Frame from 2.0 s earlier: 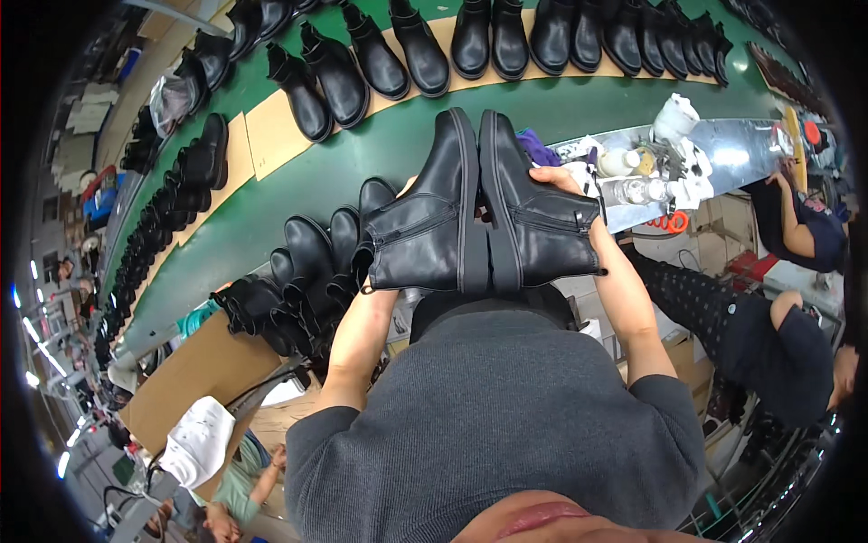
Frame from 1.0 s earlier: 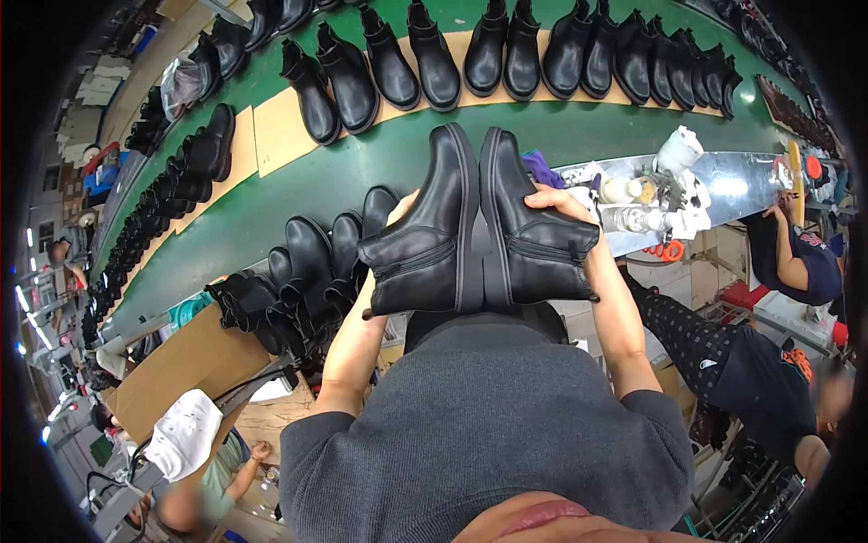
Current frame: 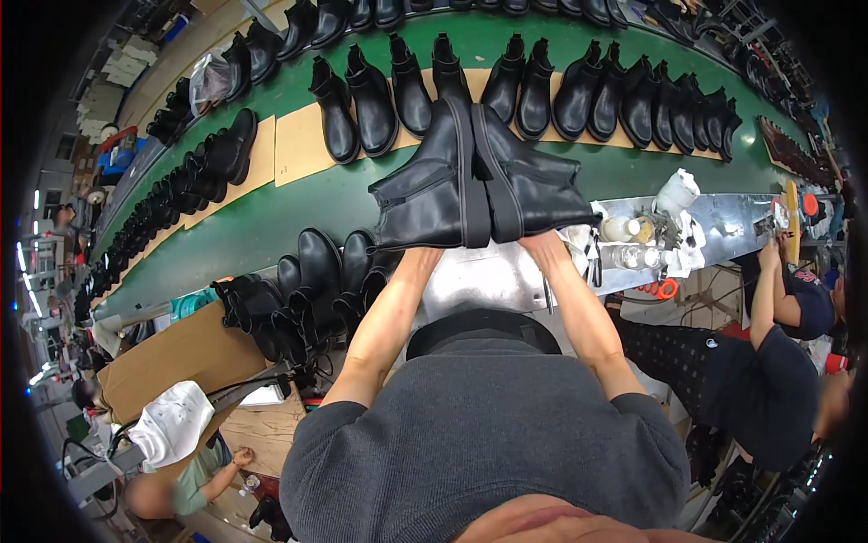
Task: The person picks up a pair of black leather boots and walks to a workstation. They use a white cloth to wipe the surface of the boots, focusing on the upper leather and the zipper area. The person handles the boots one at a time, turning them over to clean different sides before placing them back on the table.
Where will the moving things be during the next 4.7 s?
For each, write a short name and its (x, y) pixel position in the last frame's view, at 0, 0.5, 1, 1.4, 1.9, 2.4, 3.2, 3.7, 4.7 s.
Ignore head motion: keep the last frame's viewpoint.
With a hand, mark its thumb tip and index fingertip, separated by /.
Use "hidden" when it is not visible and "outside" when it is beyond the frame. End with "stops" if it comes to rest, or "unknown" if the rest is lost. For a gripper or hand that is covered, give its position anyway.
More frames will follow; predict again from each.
black leather ankle boot: (434, 190) (429, 184) (448, 164) (450, 166) (448, 169) (413, 160) (741, 110) (771, 197) hidden
black leather ankle boot: (522, 183) (525, 176) (501, 166) (502, 166) (501, 169) (478, 136) (755, 115) (786, 203) hidden
left hand: (431, 172)/(455, 168) (419, 154)/(449, 159) (411, 142)/(439, 146) (413, 145)/(443, 149) (413, 150)/(441, 153) (367, 166)/(418, 130) (618, 118)/(601, 98) (454, 175)/(440, 178) (303, 107)/(297, 112)
right hand: (522, 187)/(505, 173) (536, 170)/(527, 150) (517, 141)/(518, 138) (518, 140)/(515, 138) (516, 143)/(515, 141) (489, 145)/(497, 102) (760, 113)/(775, 109) (786, 208)/(795, 223) (678, 182)/(682, 166)

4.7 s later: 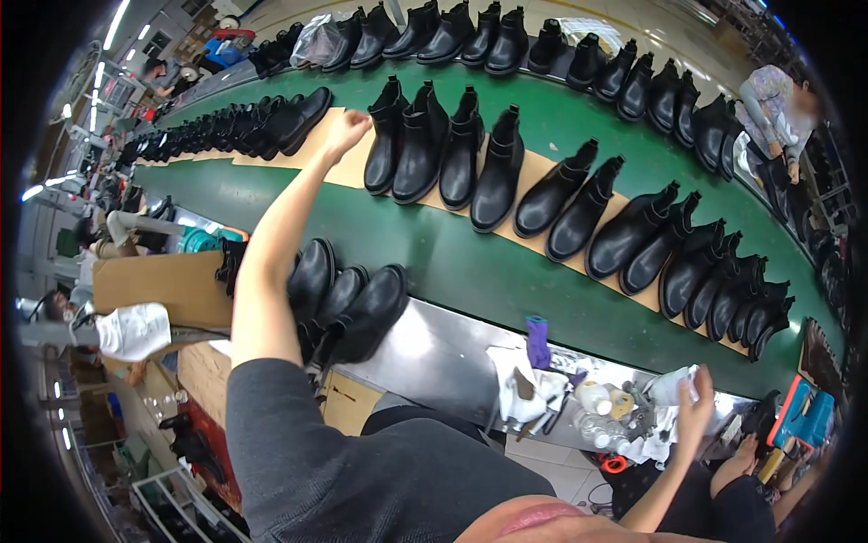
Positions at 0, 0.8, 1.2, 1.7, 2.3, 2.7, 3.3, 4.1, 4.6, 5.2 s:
black leather ankle boot: (385, 138) (412, 162) (467, 339) (483, 344) (474, 329) (462, 318) (510, 348) (512, 316) (506, 253) (462, 332)
black leather ankle boot: (420, 145) (388, 115) (415, 327) (441, 333) (430, 303) (442, 263) (408, 312) (431, 297) (457, 228) (410, 327)
left hand: (371, 123)/(366, 123) (388, 141)/(385, 130) (413, 365)/(424, 360) (370, 313)/(408, 332) (391, 291)/(431, 310) (405, 290)/(445, 308) (392, 298)/(426, 310) (381, 305)/(417, 268) (407, 247)/(443, 267) (380, 321)/(401, 328)
right hand: (684, 385)/(700, 370) (515, 384)/(524, 371) (489, 330)/(503, 329) (501, 347)/(495, 344) (530, 352)/(506, 329) (520, 335)/(520, 318) (522, 355)/(492, 344) (534, 319)/(522, 303) (529, 280)/(515, 286) (481, 355)/(470, 348)

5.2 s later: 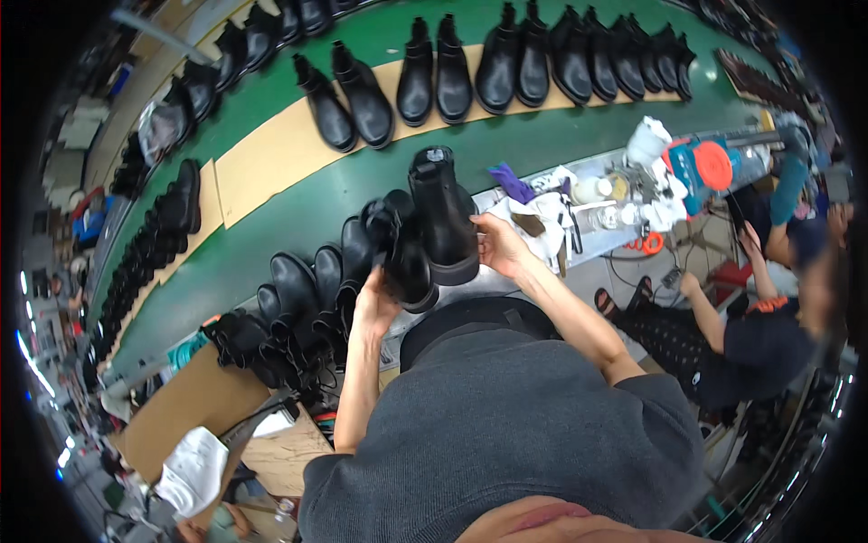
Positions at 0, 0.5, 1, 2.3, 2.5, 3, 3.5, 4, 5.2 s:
black leather ankle boot: (445, 217) (444, 195) (460, 184) (489, 176) (488, 176) (508, 187) stops
white cloth: (552, 214) (552, 214) (555, 222) (578, 274) (572, 283) (582, 256) (561, 245) (549, 241) (554, 244)
left hand: (375, 265)/(396, 259) (456, 241)/(403, 189) (463, 232)/(423, 179) (491, 225)/(456, 164) (485, 224)/(456, 162) (516, 249)/(452, 174) (524, 252)/(457, 177) stops
right hand: (475, 217)/(461, 223) (539, 238)/(546, 216) (556, 218)/(557, 217) (584, 256)/(595, 237) (577, 274)/(587, 252) (553, 223)/(547, 170) (534, 214)/(524, 183) stops

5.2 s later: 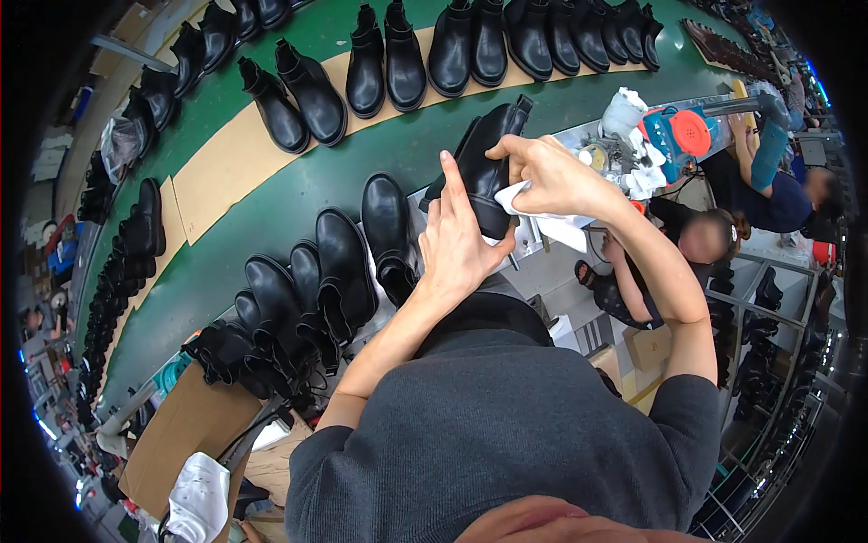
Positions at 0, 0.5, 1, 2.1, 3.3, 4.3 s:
black leather ankle boot: (486, 163) (488, 163) (486, 161) (471, 147) (474, 155) (473, 157)
white cloth: (549, 221) (547, 221) (541, 217) (513, 195) (534, 204) (538, 203)
left hand: (508, 232)/(437, 154) (511, 232)/(443, 153) (512, 230)/(441, 153) (496, 214)/(416, 141) (498, 220)/(418, 143) (499, 221)/(417, 145)
right hand: (515, 191)/(500, 158) (516, 190)/(504, 156) (514, 184)/(503, 152) (497, 169)/(479, 140) (501, 180)/(486, 149) (510, 178)/(484, 148)

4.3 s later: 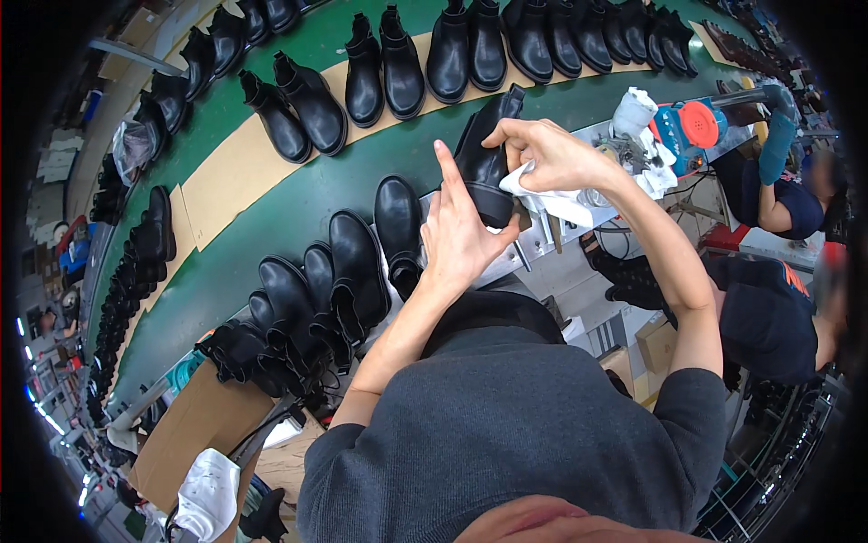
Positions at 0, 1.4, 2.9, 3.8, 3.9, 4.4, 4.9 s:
black leather ankle boot: (484, 156) (490, 161) (466, 149) (455, 159) (453, 160) (471, 156) (471, 155)
white cloth: (549, 201) (546, 177) (497, 199) (506, 216) stops
white cloth: hidden hidden hidden (528, 187) (528, 187) (533, 188) (583, 228)
left hand: (511, 219)/(429, 145) (519, 221)/(432, 153) (485, 216)/(395, 153) unknown
right hand: (521, 177)/(495, 148) (506, 147)/(497, 144) (478, 169)/(458, 144) (539, 201)/(539, 187) (534, 212)/(534, 201) (546, 184)/(545, 167) (587, 210)/(589, 194)

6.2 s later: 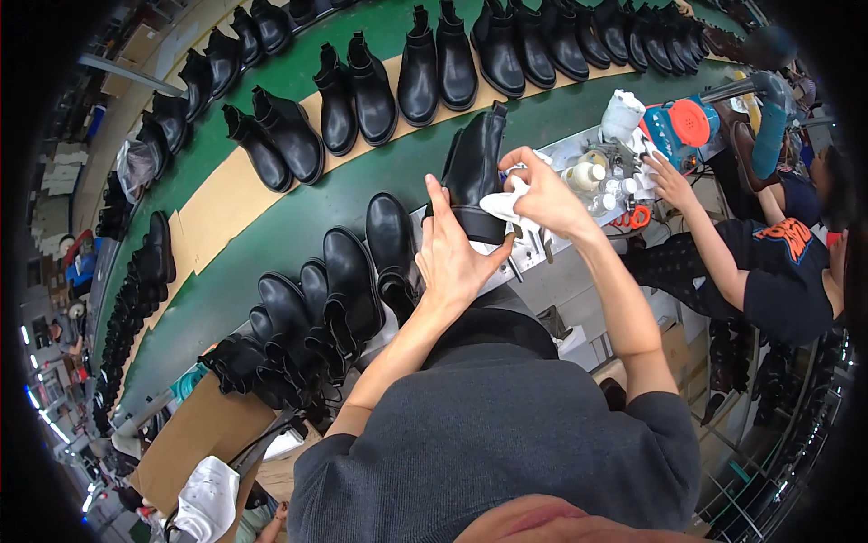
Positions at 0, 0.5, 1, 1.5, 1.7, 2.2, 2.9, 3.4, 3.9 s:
black leather ankle boot: (475, 170) (472, 169) (474, 153) (460, 159) (461, 162) (455, 165) (480, 167) (472, 166) (503, 236)
white cloth: (506, 201) (496, 200) (482, 188) (483, 182) (500, 181) (477, 187) (502, 196) (523, 172) hidden
left hand: (507, 240)/(421, 178) (506, 239)/(421, 180) (518, 229)/(427, 173) (502, 231)/(407, 173) (496, 225)/(396, 166) (494, 232)/(395, 176) (519, 241)/(439, 176) (509, 224)/(415, 169) (516, 312)/(492, 239)
right hand: (503, 204)/(502, 170) (508, 197)/(498, 164) (482, 192)/(513, 162) (480, 182)/(489, 160) (488, 182)/(479, 159) (473, 194)/(469, 161) (499, 205)/(501, 168) (513, 176)/(507, 173) (507, 212)/(481, 217)

